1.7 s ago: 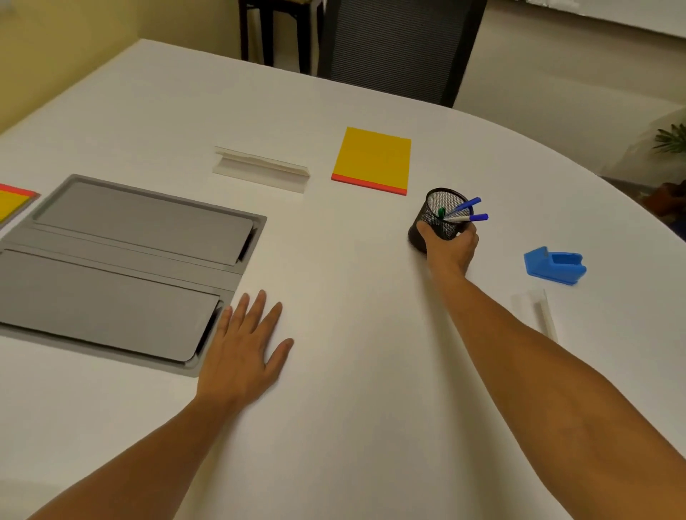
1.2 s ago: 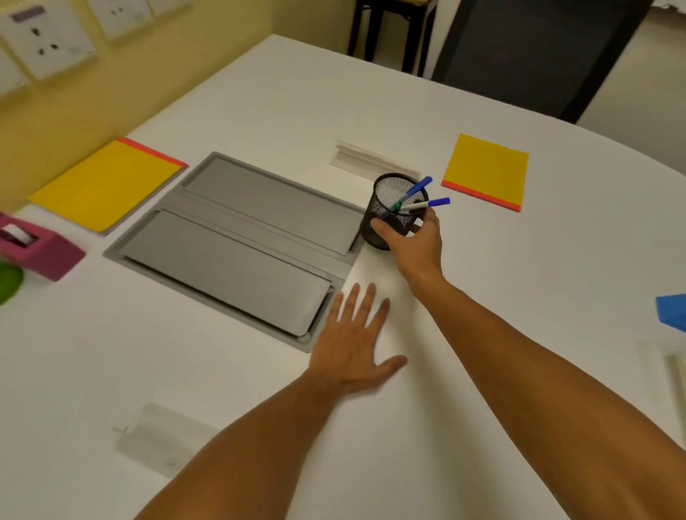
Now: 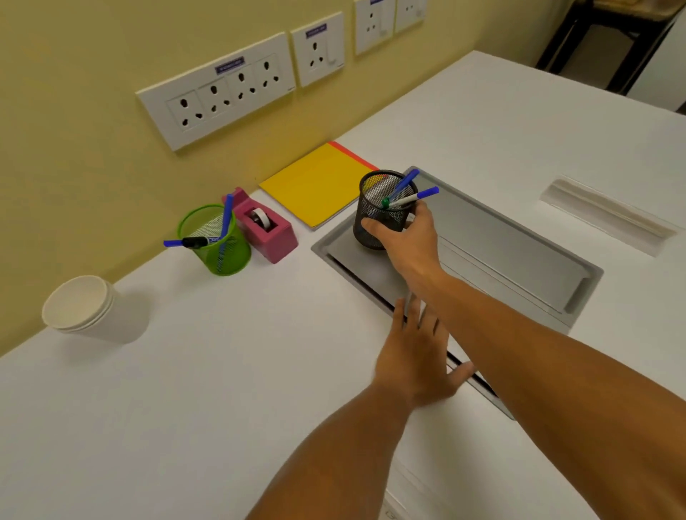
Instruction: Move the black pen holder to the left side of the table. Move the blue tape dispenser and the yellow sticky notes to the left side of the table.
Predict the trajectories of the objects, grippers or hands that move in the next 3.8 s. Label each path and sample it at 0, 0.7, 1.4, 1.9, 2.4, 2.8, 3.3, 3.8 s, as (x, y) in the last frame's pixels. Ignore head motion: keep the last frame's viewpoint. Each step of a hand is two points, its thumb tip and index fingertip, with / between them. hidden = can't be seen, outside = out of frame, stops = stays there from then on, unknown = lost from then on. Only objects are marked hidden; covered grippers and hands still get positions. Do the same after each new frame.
black mesh pen holder with pens: (384, 208) (378, 170) (392, 149) (403, 143) (389, 140) stops
left hand: (474, 358)/(447, 309) (470, 360)/(449, 305) (441, 315)/(401, 279) (444, 313)/(401, 278) (442, 314)/(398, 278) (441, 320)/(399, 285) (508, 389)/(443, 318) unknown
right hand: (362, 221)/(395, 200) (359, 176)/(394, 159) (376, 155)/(408, 144) (388, 149)/(420, 135) (394, 165)/(427, 135) (487, 233)/(512, 192) outside unknown

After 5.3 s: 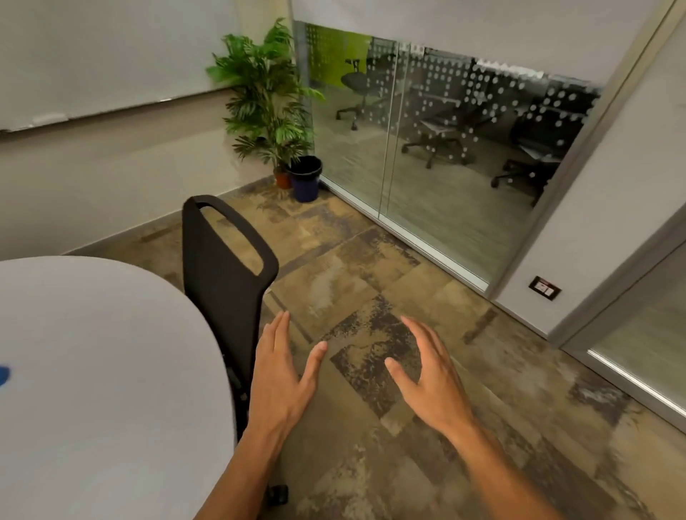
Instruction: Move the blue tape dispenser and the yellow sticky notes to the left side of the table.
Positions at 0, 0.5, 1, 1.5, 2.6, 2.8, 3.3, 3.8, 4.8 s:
blue tape dispenser: (3, 375) (3, 375) (3, 375) (3, 375) (3, 375) (3, 375) (3, 375) (3, 375) outside
left hand: (322, 342)/(285, 308) (373, 219)/(337, 211) (309, 168)/(280, 170) (233, 142)/(207, 147) (55, 147)/(26, 163) (19, 164)/outside outside outside outside
right hand: (389, 356)/(403, 315) (412, 230)/(414, 205) (340, 167)/(338, 149) (268, 134)/(263, 126) (80, 138)/(56, 130) (49, 162)/(20, 149) outside outside outside

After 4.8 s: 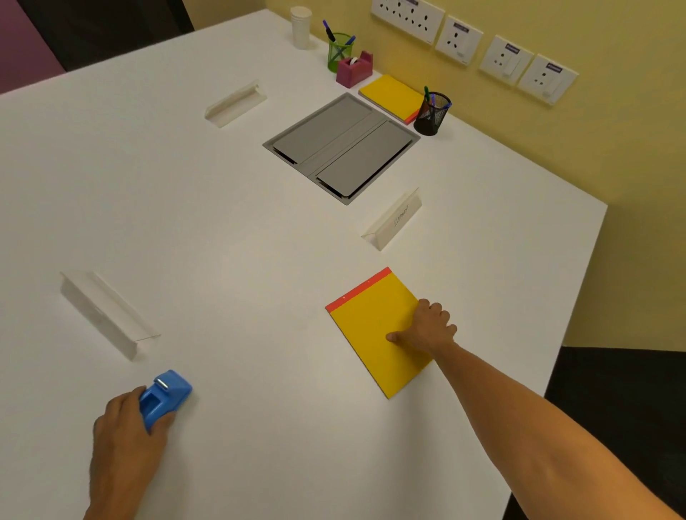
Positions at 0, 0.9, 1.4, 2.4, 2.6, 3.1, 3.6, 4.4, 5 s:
blue tape dispenser: (164, 398) (265, 414) (566, 501) outside (657, 269) (618, 215) (573, 174) (463, 139) (456, 144)
yellow notepad with red binding: (384, 330) (406, 379) outside outside outside outside (673, 145) (544, 87) (518, 89)
left hand: (164, 422)/(148, 402) (280, 438)/(252, 406) outside/(577, 513) outside outside/(669, 257) (651, 222)/(625, 211) (601, 175)/(577, 170) (474, 138)/(459, 127) (465, 136)/(449, 129)
right hand: (385, 335)/(422, 307) (431, 392)/(435, 381) outside outside outside outside outside (564, 86)/(559, 75) (536, 88)/(530, 76)

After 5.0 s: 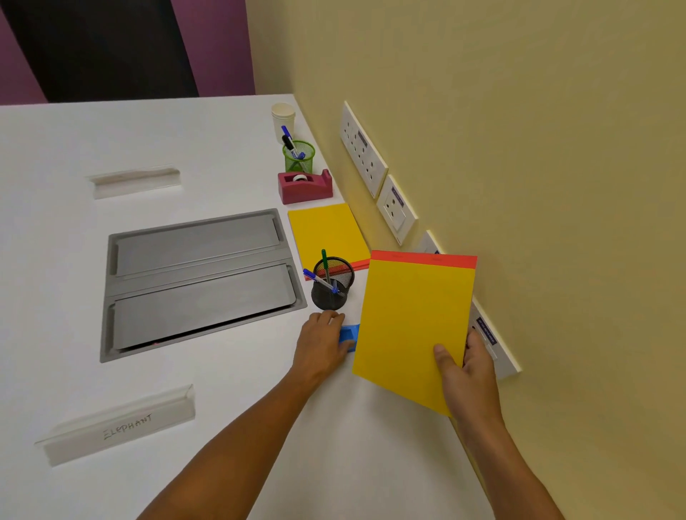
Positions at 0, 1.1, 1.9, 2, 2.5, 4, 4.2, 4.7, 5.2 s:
yellow notepad with red binding: (414, 327) (302, 312) (265, 236) (274, 221) (303, 195) (329, 233) stops
left hand: (351, 338)/(342, 315) (264, 280)/(278, 267) (218, 241)/(219, 234) (234, 239)/(230, 231) (285, 232)/(286, 215) (307, 266)/(300, 263) (306, 266)/(299, 261) (307, 268)/(300, 255) (311, 274)/(323, 252)
right hand: (438, 343)/(446, 316) (345, 295)/(336, 273) (331, 427)/(361, 379) (331, 432)/(359, 381) (324, 442)/(356, 373) (323, 430)/(357, 373) (322, 427)/(355, 373) (321, 430)/(354, 371) (321, 423)/(355, 372)

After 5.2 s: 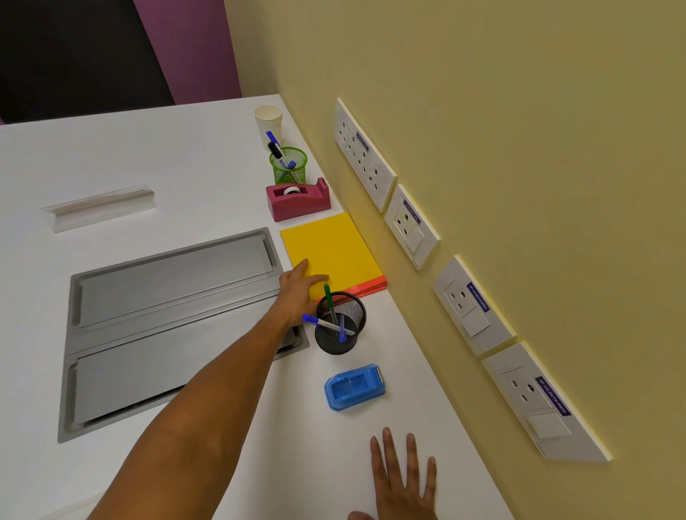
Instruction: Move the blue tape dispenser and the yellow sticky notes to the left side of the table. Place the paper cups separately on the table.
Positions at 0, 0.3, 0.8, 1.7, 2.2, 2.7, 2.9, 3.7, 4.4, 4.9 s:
blue tape dispenser: (355, 387) (355, 387) (355, 387) (355, 387) (356, 384) (361, 372) (358, 374) (358, 374) hidden hidden
left hand: (313, 304)/(325, 277) (312, 299)/(327, 273) (320, 300)/(328, 273) (343, 344)/(305, 295) (354, 400)/(341, 366) (358, 395)/(333, 354) (338, 430)/(307, 383) unknown
right hand: (338, 500)/(374, 425) (340, 497)/(373, 430) (340, 503)/(376, 425) outside/(381, 423) outside/(378, 426) (345, 507)/(385, 425) (347, 508)/(382, 431) unknown

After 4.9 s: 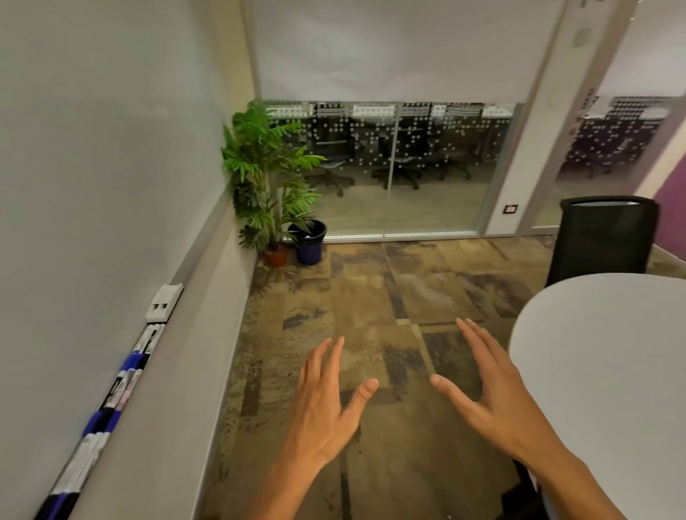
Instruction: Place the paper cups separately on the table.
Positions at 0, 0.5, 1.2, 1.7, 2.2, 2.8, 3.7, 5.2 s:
left hand: (367, 375)/(336, 327) (347, 263)/(314, 240) (377, 179)/(363, 171) (417, 154)/(409, 148) (468, 141)/(460, 135) (527, 132)/(527, 130) (640, 145)/(643, 146) outside
right hand: (432, 373)/(453, 313) (388, 269)/(404, 237) (392, 183)/(411, 169) (432, 161)/(452, 154) (482, 147)/(501, 141) (536, 139)/(557, 139) (649, 153)/(675, 153) outside

